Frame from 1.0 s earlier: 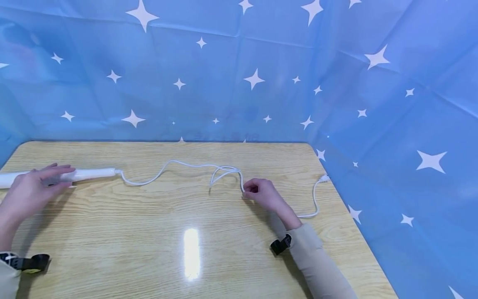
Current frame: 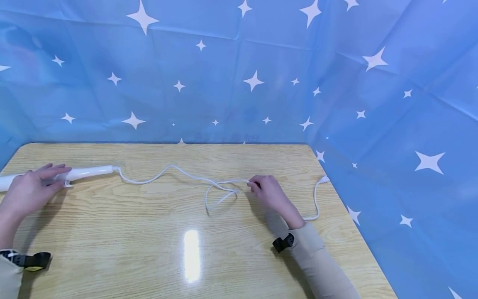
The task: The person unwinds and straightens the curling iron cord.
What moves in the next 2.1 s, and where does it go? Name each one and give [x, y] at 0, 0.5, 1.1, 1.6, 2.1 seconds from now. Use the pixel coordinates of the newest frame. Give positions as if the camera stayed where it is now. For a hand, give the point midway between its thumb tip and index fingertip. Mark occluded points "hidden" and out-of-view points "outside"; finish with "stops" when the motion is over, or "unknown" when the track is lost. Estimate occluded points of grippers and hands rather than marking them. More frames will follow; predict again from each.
white power cord: [220, 186] [220, 180] [225, 166] stops
left hand: [70, 175] [67, 173] [64, 172] [61, 172] [60, 172]
right hand: [254, 186] [262, 184] [275, 177] [279, 178] [278, 189]

